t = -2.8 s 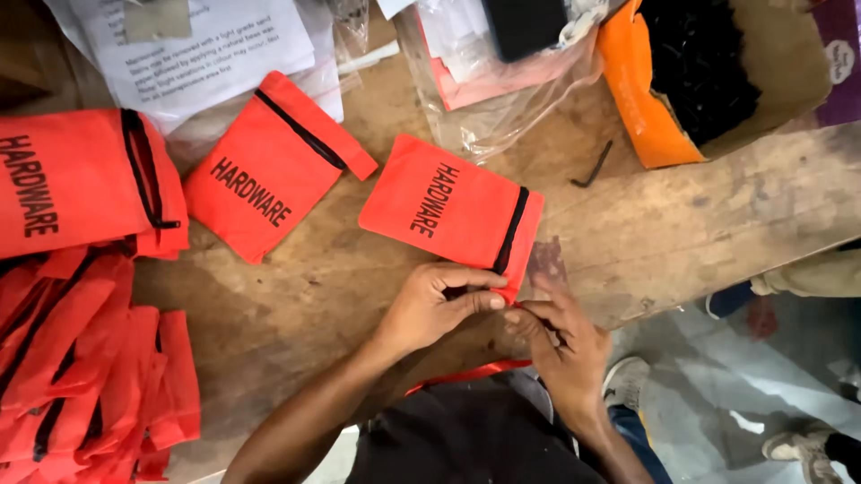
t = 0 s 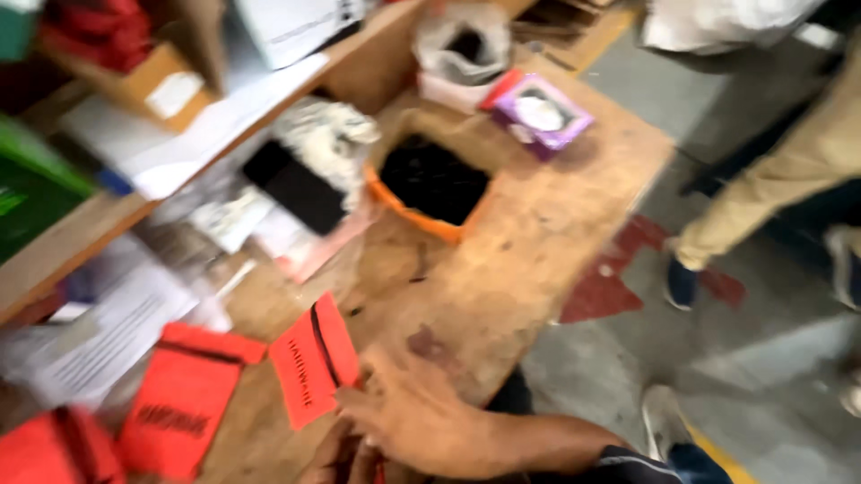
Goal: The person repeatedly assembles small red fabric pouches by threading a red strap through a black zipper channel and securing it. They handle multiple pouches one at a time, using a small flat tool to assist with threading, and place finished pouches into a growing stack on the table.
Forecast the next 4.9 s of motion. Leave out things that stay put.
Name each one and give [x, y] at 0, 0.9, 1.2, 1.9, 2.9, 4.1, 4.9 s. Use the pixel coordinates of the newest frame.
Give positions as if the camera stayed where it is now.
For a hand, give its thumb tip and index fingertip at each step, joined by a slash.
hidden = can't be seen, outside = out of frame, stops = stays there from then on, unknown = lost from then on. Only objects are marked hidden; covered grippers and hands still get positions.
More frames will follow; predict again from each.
red HARDWARE zipper pouch: [315, 360] [334, 365] [348, 415] [291, 363] [315, 473] [275, 447] [287, 466]
red fabric strap: hidden [303, 423] [317, 421] [289, 425] [319, 415] [310, 397] [301, 410]
left hand: [360, 451]/[341, 424] [301, 441]/[318, 431] [311, 441]/[328, 435] [299, 446]/[286, 426] [298, 449]/[269, 431] [295, 425]/[309, 400] [320, 435]/[315, 414]
right hand: [359, 428]/[342, 409] [318, 394]/[322, 377] [327, 380]/[331, 370] [313, 448]/[293, 445] [336, 387]/[325, 391] [329, 387]/[315, 380] [335, 396]/[302, 405]

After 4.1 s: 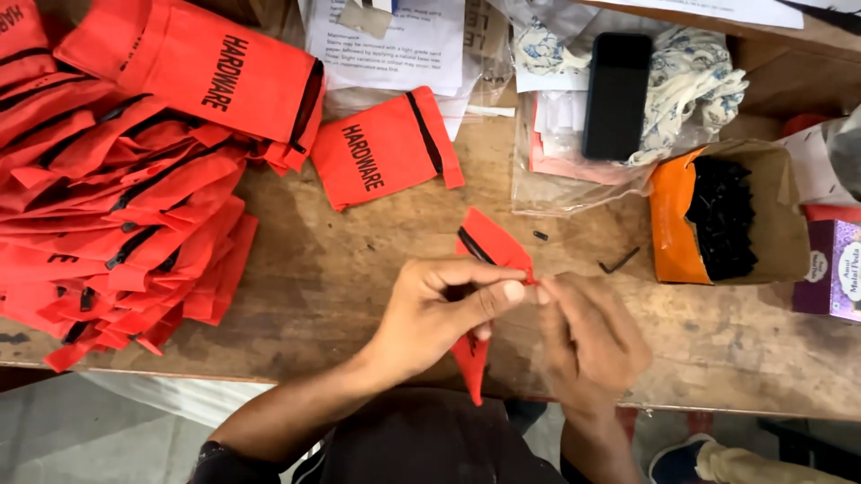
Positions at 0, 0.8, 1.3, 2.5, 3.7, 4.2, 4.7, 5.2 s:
red HARDWARE zipper pouch: [484, 289] [476, 315] [520, 314] [484, 315] [465, 306] [546, 220] [536, 180] [536, 180]
red fabric strap: [530, 282] [517, 284] [522, 289] [459, 354] [441, 344] [494, 215] [440, 189] [422, 196]
left hand: [508, 290]/[525, 283] [514, 317]/[523, 298] [507, 303]/[517, 282] [502, 290]/[514, 293] [481, 281]/[489, 280] [441, 280]/[445, 271] [362, 282]/[356, 265] [349, 266]/[345, 256]
right hand: [540, 289]/[550, 277] [543, 302]/[536, 285] [536, 290]/[533, 281] [528, 306]/[542, 295] [499, 289]/[508, 257] [583, 136]/[584, 128] [506, 3]/outside outside

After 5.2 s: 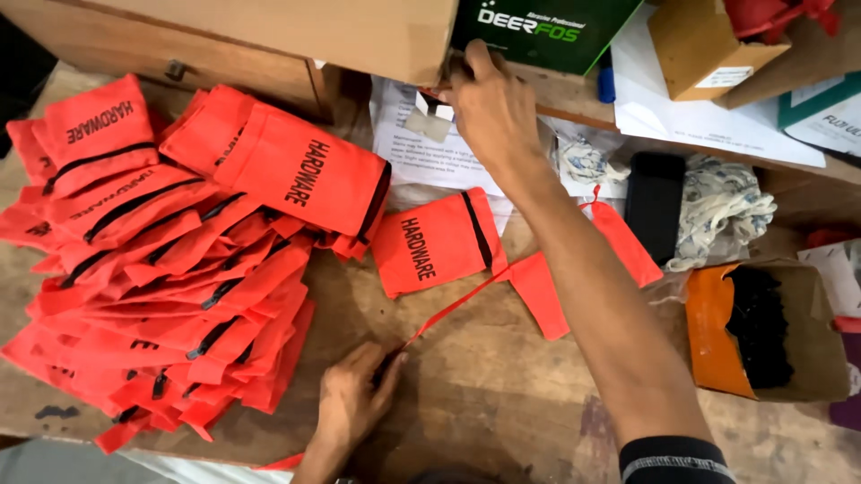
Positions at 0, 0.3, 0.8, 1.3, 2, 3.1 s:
red fabric strap: [474, 293] [475, 301] [476, 317] [521, 320] [509, 355] [575, 359]
small knife with cream handle: hidden hidden [460, 77] [607, 359] [478, 417] outside
left hand: [400, 358]/[395, 347] [399, 372]/[396, 356] [390, 421]/[381, 393] [472, 437]/[470, 407] [422, 471]/[401, 402] outside
right hand: [444, 99]/[452, 66] [443, 88]/[451, 58] [463, 121]/[463, 108] [607, 403]/[604, 378] [494, 441]/[484, 421] outside

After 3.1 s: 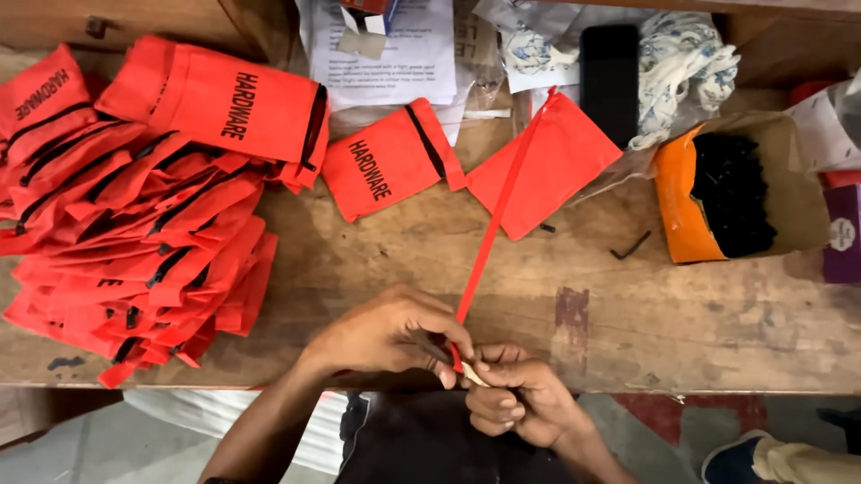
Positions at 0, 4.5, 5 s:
red fabric strap: [498, 218] [499, 138] [499, 138]
small knife with cream handle: [468, 371] [525, 291] [525, 291]
small purple box: [842, 234] outside outside
right hand: [486, 363]/[475, 380] [807, 260]/[842, 236] [853, 243]/outside

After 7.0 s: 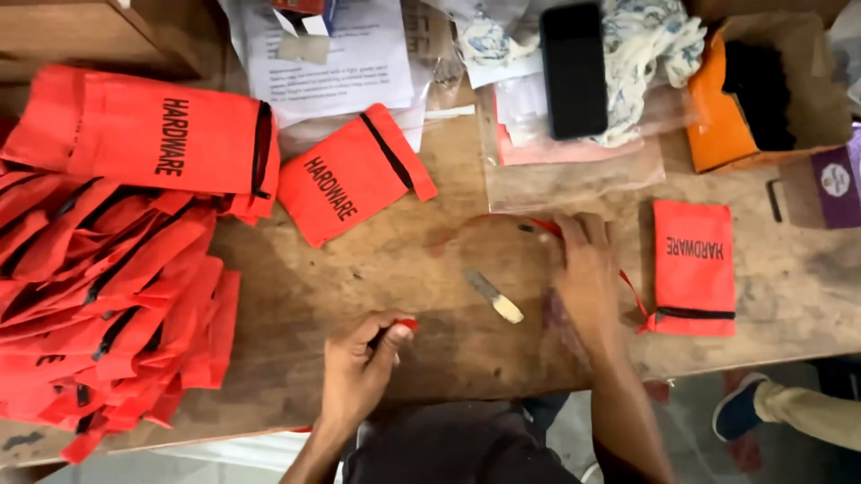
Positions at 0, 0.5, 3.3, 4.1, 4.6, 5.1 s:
red HARDWARE zipper pouch: [352, 175] [352, 175] [352, 175] [352, 175] [352, 175] [327, 236]
red fabric strap: [545, 226] [622, 262] stops
red fabric strap: [405, 325] [397, 320] hidden [451, 385] [438, 372] [446, 378]
right hand: [549, 242]/[555, 218] [567, 273]/[570, 250] [473, 373]/[466, 357] [469, 354]/[463, 346] [449, 350]/[449, 338] [465, 316]/[459, 312]

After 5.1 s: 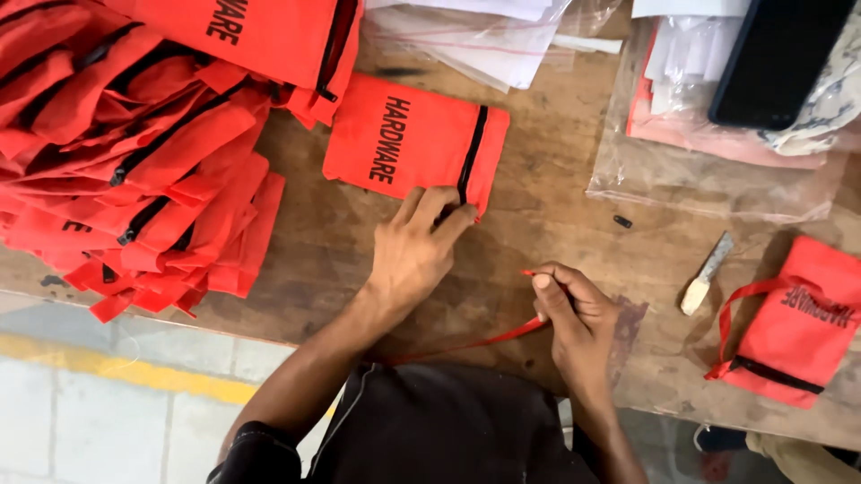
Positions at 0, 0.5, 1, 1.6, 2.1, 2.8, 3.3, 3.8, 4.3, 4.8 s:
red HARDWARE zipper pouch: [417, 141] [510, 185] [492, 193] [490, 197] [489, 189] [497, 182] stops
red fabric strap: [498, 337] [496, 320] [475, 331] [479, 328] [490, 323] [502, 318] [509, 318] [505, 319] [504, 367] [499, 363]
left hand: [449, 230]/[473, 213] [483, 278]/[485, 256] [501, 318]/[514, 286] [500, 313]/[512, 285] [501, 304]/[511, 283] [506, 287]/[501, 277] [498, 274]/[457, 269] [501, 269]/[462, 266] [508, 268]/[480, 263] [508, 268]/[484, 263]
right hand: [542, 282]/[534, 273] [531, 255]/[524, 247] [534, 258]/[525, 254] [533, 258]/[523, 253] [531, 256]/[521, 252] [531, 253]/[522, 254] [526, 256]/[514, 254] [540, 259]/[532, 254] [528, 311]/[534, 300] [530, 306]/[522, 302]

